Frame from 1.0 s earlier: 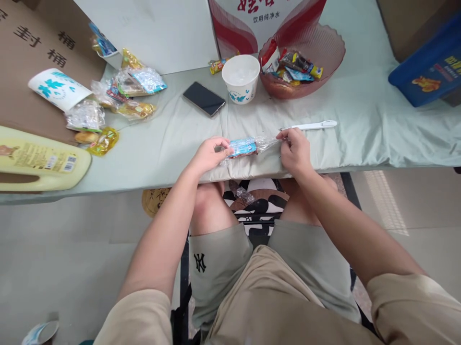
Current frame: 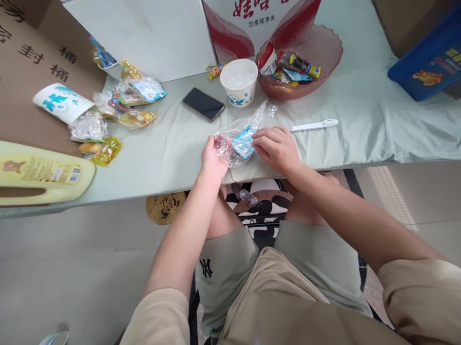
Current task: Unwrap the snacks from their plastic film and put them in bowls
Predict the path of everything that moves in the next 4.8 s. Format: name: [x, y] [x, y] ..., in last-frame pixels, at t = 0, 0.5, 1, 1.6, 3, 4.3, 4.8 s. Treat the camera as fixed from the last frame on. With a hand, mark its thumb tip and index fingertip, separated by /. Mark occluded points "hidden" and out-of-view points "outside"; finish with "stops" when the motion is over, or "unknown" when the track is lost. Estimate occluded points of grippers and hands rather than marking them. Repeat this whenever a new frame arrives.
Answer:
clear plastic film: [243, 137] [244, 151] [248, 155] [243, 149] [243, 132] [246, 141] [242, 150]
blue snack packet: [244, 143] [246, 157] [251, 154] [251, 143] [256, 143] [256, 143] [254, 156]
red-brown snack packet: [225, 149] [229, 153] [237, 145] [232, 138] [232, 154] stops
left hand: [214, 126]/[220, 140] [227, 134]/[222, 145] [213, 131]/[215, 141] [214, 137]/[203, 130] unknown
right hand: [255, 143]/[252, 148] [252, 146]/[239, 142] [283, 159]/[281, 164] [274, 156]/[273, 164] [265, 122]/[262, 112] [257, 156]/[254, 129] [250, 154]/[249, 145]

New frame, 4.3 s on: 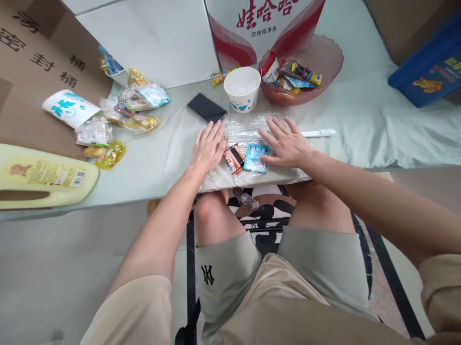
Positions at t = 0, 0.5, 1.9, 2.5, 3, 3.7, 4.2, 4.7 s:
clear plastic film: [249, 146] [245, 154] [245, 154] [245, 154] [245, 154] [254, 161] [258, 167] [254, 167]
blue snack packet: [256, 159] [257, 160] [285, 150] [304, 85] stops
red-brown snack packet: [234, 158] [234, 158] [270, 152] [291, 86] stops
left hand: [226, 143]/[226, 126] [220, 166]/[218, 148] [220, 168]/[221, 151] [220, 168]/[221, 152] [219, 165]/[220, 150] [217, 188]/[218, 186] [237, 165]/[237, 150] [234, 166]/[232, 148]
right hand: [260, 160]/[256, 133] [253, 158]/[252, 149] [276, 156]/[272, 148] [302, 78]/[311, 50] [276, 180]/[267, 177] [299, 184]/[290, 176] [274, 170]/[270, 148] [297, 184]/[276, 179]

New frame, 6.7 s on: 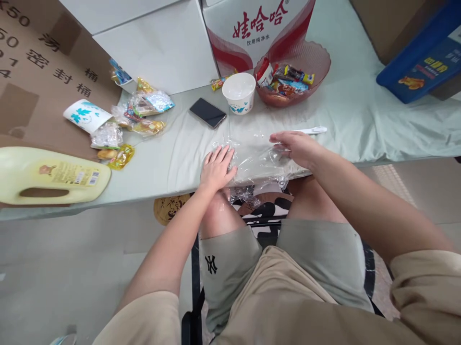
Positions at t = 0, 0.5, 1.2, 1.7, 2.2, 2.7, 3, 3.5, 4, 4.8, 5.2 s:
clear plastic film: [256, 166] [258, 168] [259, 169] [256, 168] [256, 164] [257, 164] [258, 164] [259, 164] [257, 165] [247, 163] [239, 163]
left hand: [234, 166]/[233, 150] [235, 166]/[233, 150] [235, 166]/[233, 151] [234, 167]/[234, 151] [234, 167]/[235, 151] [235, 167]/[234, 151] [234, 167]/[235, 151] [235, 167]/[235, 151] [235, 167]/[235, 151] [229, 162]/[228, 146] [213, 142]/[212, 147]
right hand: [271, 138]/[273, 138] [278, 146]/[282, 135] [291, 147]/[299, 142] [269, 140]/[276, 139] [277, 138]/[283, 134] [278, 148]/[284, 137] [286, 141]/[291, 135] [293, 128]/[298, 121] [280, 145]/[286, 131] [256, 170]/[249, 155] [257, 171]/[251, 157]

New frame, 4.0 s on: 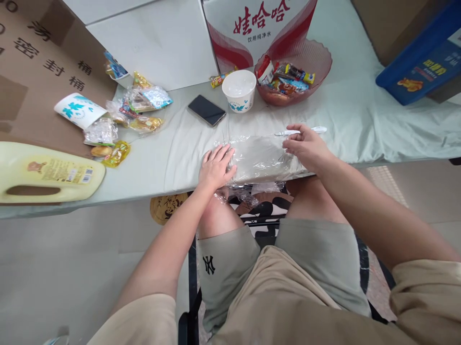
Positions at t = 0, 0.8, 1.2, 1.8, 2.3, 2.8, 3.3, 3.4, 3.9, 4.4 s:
clear plastic film: [256, 164] [246, 162] [238, 161] [237, 159] [236, 160] [237, 162] [238, 162] [239, 161] [241, 164] [244, 171]
left hand: [234, 165]/[234, 149] [228, 161]/[227, 144] [212, 140]/[211, 144] [204, 136]/[201, 138] [205, 142]/[200, 143] [196, 147]/[195, 151] [227, 197]/[224, 190] [229, 192]/[227, 189] [227, 190]/[220, 191] [224, 195]/[217, 194]
right hand: [280, 144]/[286, 130] [256, 169]/[249, 154] [256, 170]/[251, 155] [256, 170]/[251, 156] [256, 170]/[250, 156] [256, 169]/[251, 156] [256, 169]/[251, 155] [255, 169]/[250, 155] [257, 168]/[251, 155] [274, 154]/[265, 139]

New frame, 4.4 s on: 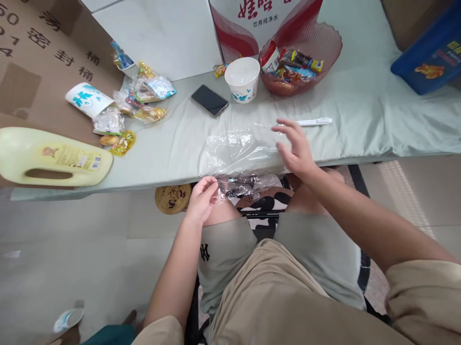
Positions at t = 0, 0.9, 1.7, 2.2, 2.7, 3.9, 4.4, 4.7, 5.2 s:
clear plastic film: [243, 161] [252, 152] [248, 158] [244, 159] [243, 160] [240, 162] [238, 161] [238, 163] [238, 159]
left hand: [222, 184]/[215, 183] [222, 161]/[216, 162] [206, 155]/[201, 158] [203, 155]/[197, 157] [204, 157]/[199, 157] [209, 187]/[206, 179] [210, 188]/[208, 177] [206, 186]/[204, 174] [205, 177]/[205, 168]
right hand: [274, 145]/[266, 130] [267, 173]/[260, 171] [262, 180]/[263, 178] [264, 187]/[267, 188] [268, 186]/[270, 191] [289, 189]/[289, 182] [270, 175]/[273, 180] [288, 173]/[291, 177] [271, 184]/[259, 181]

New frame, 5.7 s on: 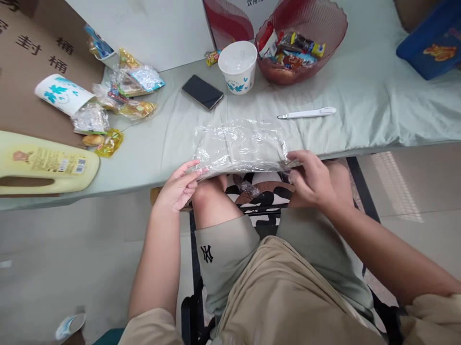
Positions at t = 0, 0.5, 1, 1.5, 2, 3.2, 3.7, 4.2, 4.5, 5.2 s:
clear plastic film: [241, 149] [240, 153] [236, 146] [243, 151] [241, 150] [246, 148] [246, 147] [249, 148] [235, 189] [240, 154]
left hand: [202, 172]/[199, 162] [193, 169]/[196, 167] [201, 171]/[173, 142] [200, 153]/[201, 152] [189, 137]/[188, 145] [204, 139]/[202, 141] [205, 145]/[204, 136] [218, 149]/[220, 134] [175, 133]/[186, 129] [237, 161]/[237, 160]
right hand: [286, 174]/[279, 158] [284, 152]/[282, 157] [283, 148]/[283, 155] [286, 148]/[284, 154] [295, 138]/[293, 144] [289, 132]/[290, 138] [288, 134]/[291, 120] [264, 148]/[258, 119] [232, 176]/[233, 172] [251, 164]/[252, 158]

